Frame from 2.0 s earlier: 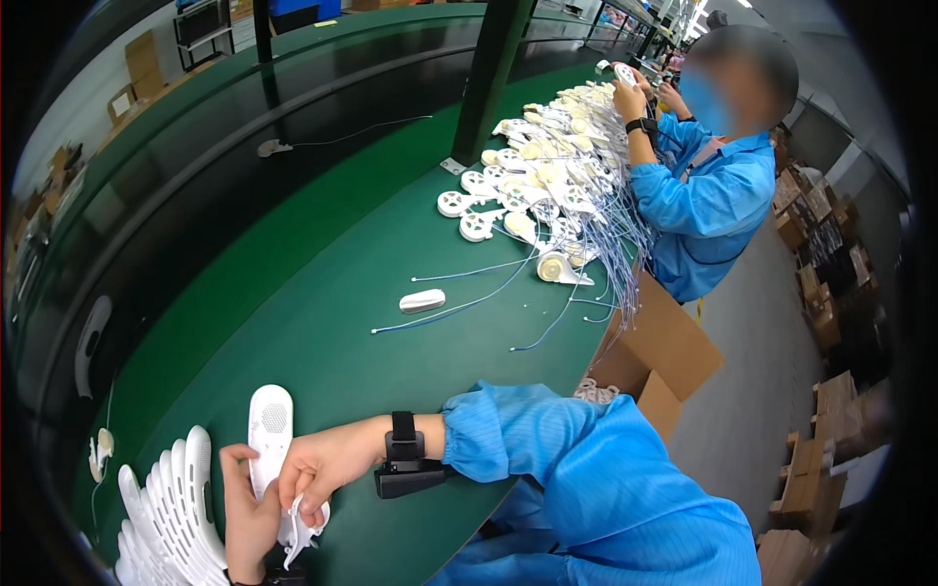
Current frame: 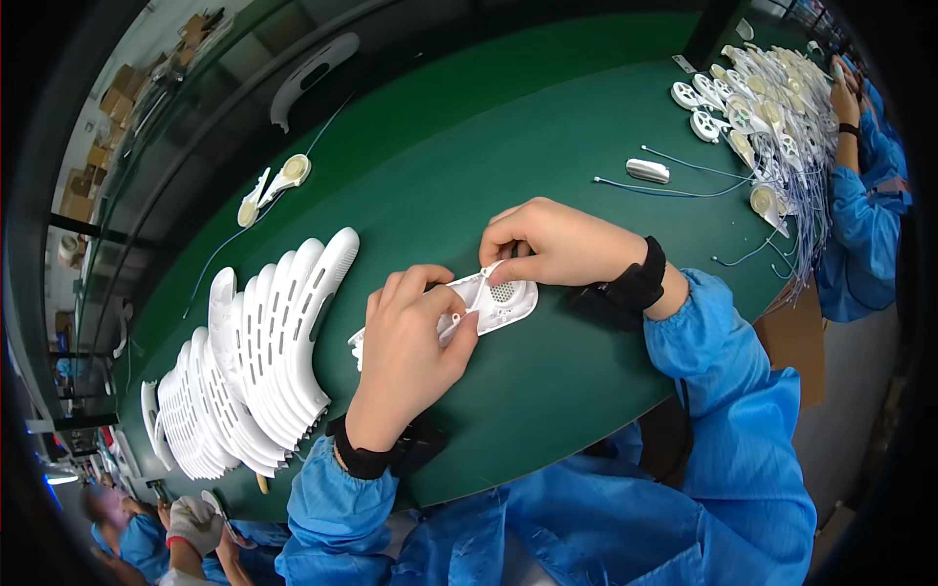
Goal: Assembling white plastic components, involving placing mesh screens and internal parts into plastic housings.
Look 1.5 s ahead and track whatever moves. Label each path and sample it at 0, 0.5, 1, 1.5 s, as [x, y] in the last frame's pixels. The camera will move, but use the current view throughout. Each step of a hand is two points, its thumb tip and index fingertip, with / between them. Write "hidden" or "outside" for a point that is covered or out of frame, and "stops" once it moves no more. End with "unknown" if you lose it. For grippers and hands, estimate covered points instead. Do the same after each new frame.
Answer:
white plastic insert with ring end: [475, 296] [450, 303] [485, 300] [490, 302]
left hand: [468, 320]/[456, 314] [436, 321]/[419, 317] [472, 319]/[458, 316] [481, 328]/[466, 329]
right hand: [494, 288]/[497, 275] [474, 303]/[478, 278] [518, 303]/[519, 275] [517, 307]/[507, 276]

